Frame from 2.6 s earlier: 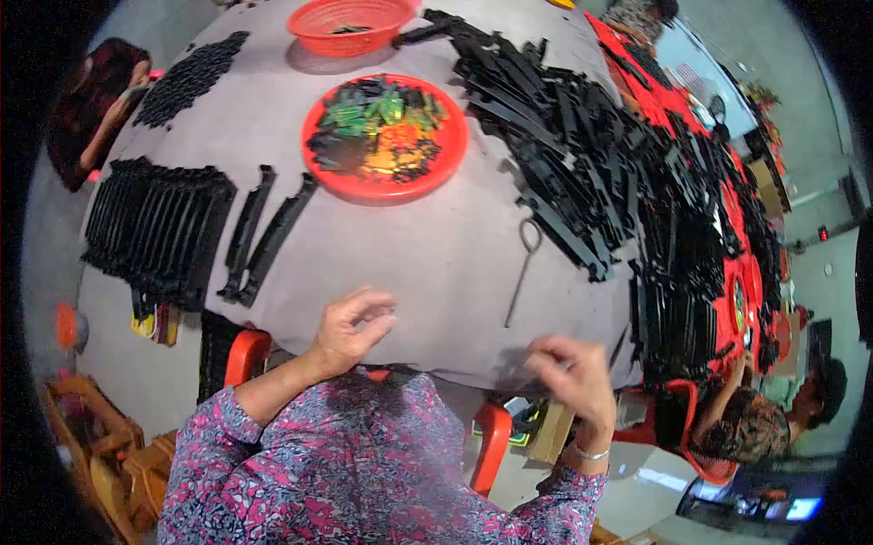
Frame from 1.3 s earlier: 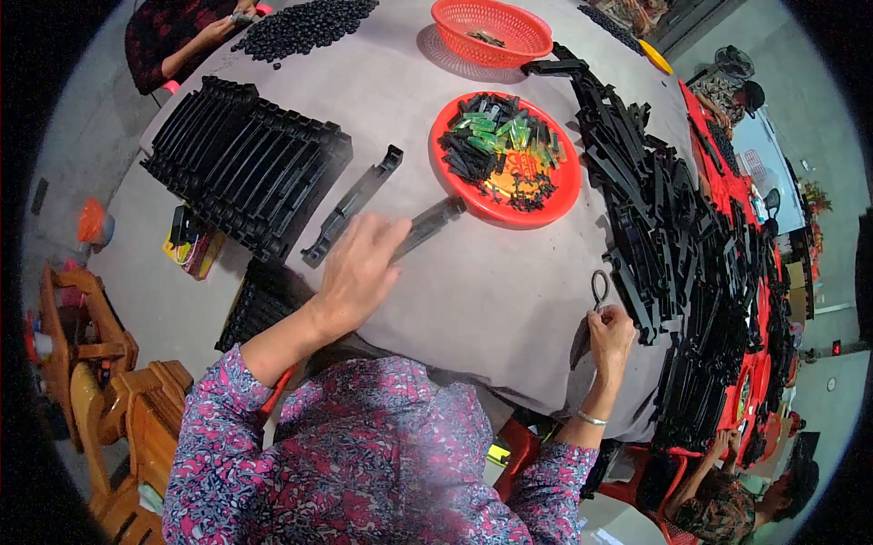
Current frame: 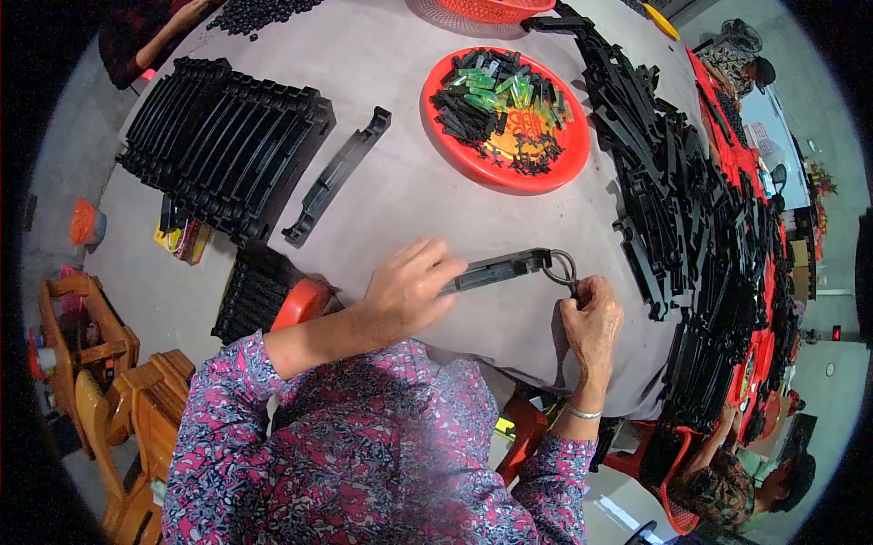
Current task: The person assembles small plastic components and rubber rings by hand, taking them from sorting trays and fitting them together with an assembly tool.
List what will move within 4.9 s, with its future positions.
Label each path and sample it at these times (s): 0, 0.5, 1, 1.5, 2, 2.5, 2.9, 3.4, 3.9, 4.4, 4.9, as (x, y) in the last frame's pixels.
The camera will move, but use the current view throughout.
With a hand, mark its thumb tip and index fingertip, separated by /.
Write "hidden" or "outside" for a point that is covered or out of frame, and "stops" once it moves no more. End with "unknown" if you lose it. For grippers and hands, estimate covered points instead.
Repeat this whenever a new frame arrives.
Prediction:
metal rod tool with loop handle: (572, 302) (607, 298) (511, 284) (514, 281) (607, 311) (583, 280) (575, 281) stops
long black plastic bar: (471, 277) (486, 288) (487, 292) (487, 290) (491, 286) (497, 288) stops
left hand: (449, 293)/(460, 268) (465, 310)/(481, 281) (464, 313)/(476, 296) (462, 315)/(476, 295) (471, 311)/(484, 299) (472, 314)/(495, 296) (478, 313)/(499, 294) (473, 310)/(501, 293) stops
right hand: (575, 298)/(584, 291) (601, 283)/(599, 284) (519, 299)/(516, 293) (519, 290)/(511, 298) (638, 285)/(607, 301) (648, 271)/(602, 288) (643, 271)/(593, 290) (630, 268)/(597, 286) (627, 258)/(596, 288) (624, 265)/(594, 293) (625, 268)/(594, 292)

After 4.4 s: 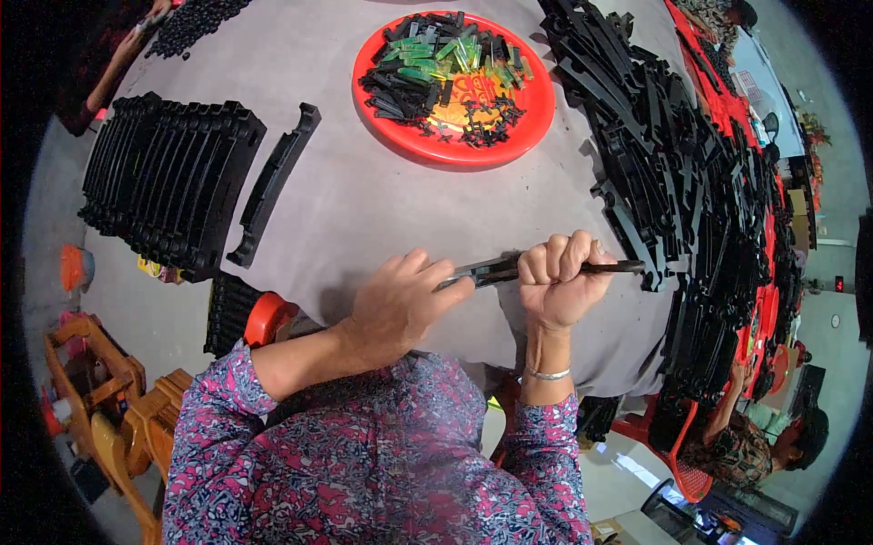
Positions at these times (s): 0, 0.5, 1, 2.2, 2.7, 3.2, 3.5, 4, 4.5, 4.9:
metal rod tool with loop handle: (551, 270) (550, 268) (552, 268) (612, 266) (535, 287) (505, 325) (465, 339) (445, 332) (580, 324) (554, 286)
long black plastic bar: (465, 277) (465, 275) (465, 275) (459, 272) (464, 285) (452, 281) (450, 272) (447, 269) (452, 284) (454, 290)
left hand: (436, 305)/(464, 284) (435, 299)/(463, 281) (434, 300)/(462, 282) (439, 288)/(462, 273) (437, 280)/(475, 261) (422, 268)/(443, 235) (430, 270)/(441, 233) (432, 281)/(449, 244) (436, 287)/(460, 269) (451, 291)/(458, 274)
right hand: (603, 241)/(570, 276) (606, 242)/(572, 272) (611, 243)/(577, 272) (642, 226)/(609, 260) (533, 279)/(532, 288) (501, 313)/(490, 328) (463, 327)/(442, 333) (441, 328)/(420, 317) (644, 292)/(594, 322) (632, 259)/(579, 295)

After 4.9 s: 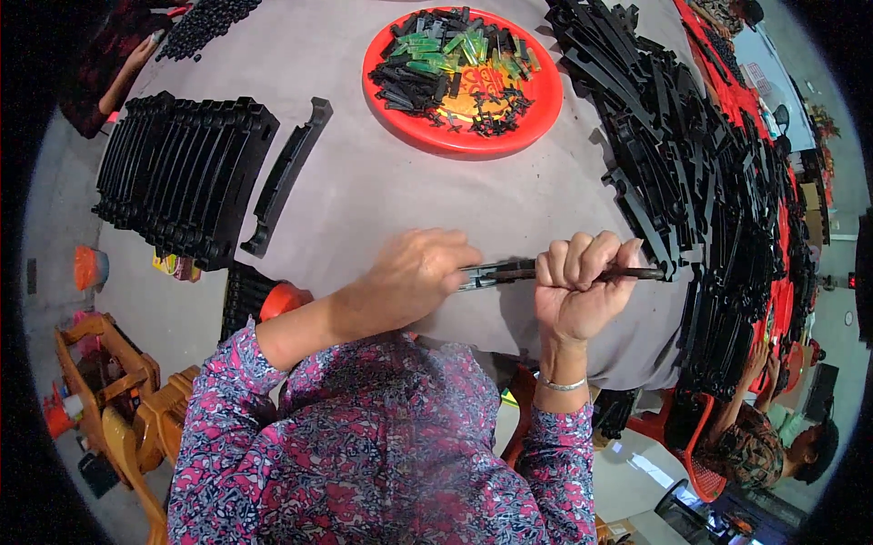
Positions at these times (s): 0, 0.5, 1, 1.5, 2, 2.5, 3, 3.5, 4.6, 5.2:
metal rod tool with loop handle: (566, 271) (556, 268) (553, 263) (550, 261) (553, 262) (551, 262) (625, 269) (572, 273) (564, 277) (564, 277)
long black plastic bar: (467, 278) (468, 279) (468, 279) (466, 278) (469, 280) (468, 280) (459, 275) (458, 278) (431, 256) (324, 189)
left hand: (464, 279)/(471, 262) (466, 278)/(473, 262) (472, 278)/(476, 262) (470, 277)/(476, 260) (467, 273)/(476, 266) (469, 272)/(479, 260) (444, 287)/(454, 246) (433, 296)/(437, 268) (411, 281)/(405, 260) (325, 240)/(291, 190)
right hand: (644, 243)/(592, 280) (627, 232)/(577, 275) (615, 222)/(575, 266) (599, 221)/(565, 265) (597, 229)/(568, 263) (600, 227)/(569, 261) (666, 223)/(639, 243) (576, 232)/(588, 244) (453, 264)/(462, 248) (335, 189)/(363, 169)

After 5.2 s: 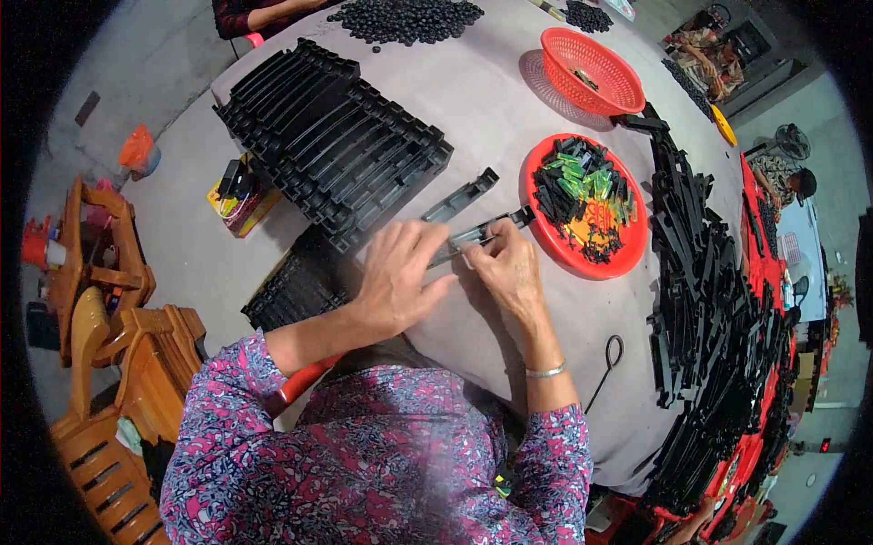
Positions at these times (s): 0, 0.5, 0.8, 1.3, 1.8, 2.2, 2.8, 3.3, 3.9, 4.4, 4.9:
long black plastic bar: (461, 243) (449, 238) (452, 233) (448, 235) (443, 227) (449, 226) (450, 224) (449, 220) (330, 129) (320, 127) (320, 125)
long black plastic bar: (436, 217) (436, 217) (440, 220) (433, 222) (430, 214) (434, 213) (435, 211) (434, 209) (316, 117) (307, 117) (309, 117)
left hand: (443, 283)/(445, 231) (429, 276)/(433, 226) (435, 287)/(443, 259) (430, 277)/(435, 243) (420, 247)/(443, 214) (439, 227)/(448, 213) (445, 220)/(449, 215) (447, 222)/(454, 211) (329, 123)/(339, 107) (315, 119)/(325, 109) (315, 117)/(327, 104)
right hand: (467, 246)/(490, 241) (463, 233)/(480, 226) (468, 234)/(483, 225) (464, 224)/(477, 214) (487, 258)/(487, 253) (487, 274)/(484, 276) stops

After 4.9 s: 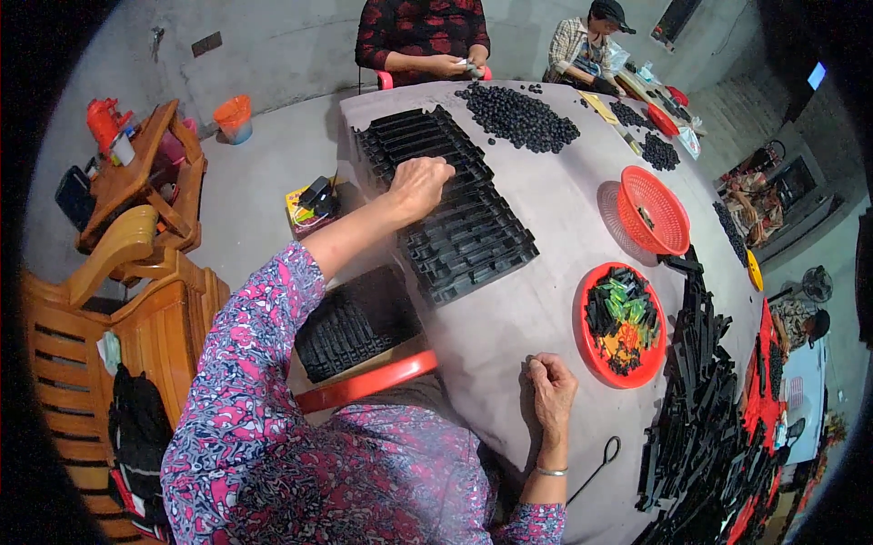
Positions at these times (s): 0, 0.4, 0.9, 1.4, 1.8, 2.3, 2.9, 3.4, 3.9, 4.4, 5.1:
long black plastic bar: hidden hidden hidden hidden hidden hidden (654, 460) (648, 465) (646, 458) (557, 415) (549, 422)
left hand: (433, 180)/(446, 174) (432, 180)/(444, 174) (463, 244)/(472, 235) (348, 166)/(339, 155) (354, 142)/(367, 159) (366, 139)/(362, 157) (373, 146)/(361, 118) (511, 362)/(539, 349) (529, 401)/(554, 387) (538, 422)/(568, 408) (532, 418)/(552, 407)
right hand: (534, 361)/(530, 364) (533, 362)/(530, 364) (532, 362)/(529, 363) (533, 362)/(530, 363) (533, 362)/(530, 365) (534, 363)/(531, 364) (534, 357)/(531, 360) (658, 445)/(661, 445) (647, 473)/(651, 468) (565, 431)/(568, 423) (626, 405)/(624, 404)

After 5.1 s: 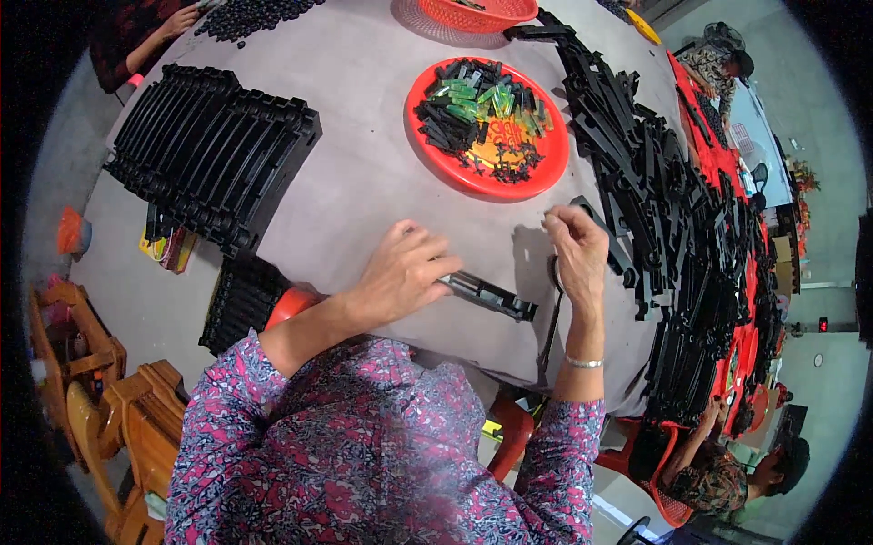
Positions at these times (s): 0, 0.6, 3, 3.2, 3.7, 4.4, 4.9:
small translucent green plastic piece: hidden hidden (530, 251) (522, 248) (491, 280) (467, 285) (471, 279)
left hand: (443, 290)/(456, 266) (446, 295)/(459, 269) (486, 178)/(452, 91) (496, 245)/(488, 177) (447, 301)/(464, 258) (448, 296)/(455, 272) (460, 286)/(468, 273)
right hand: (550, 216)/(547, 215) (536, 126)/(536, 123) (527, 263)/(530, 253) (528, 261)/(527, 251) (503, 291)/(507, 280) (476, 291)/(483, 287) (476, 283)/(484, 283)

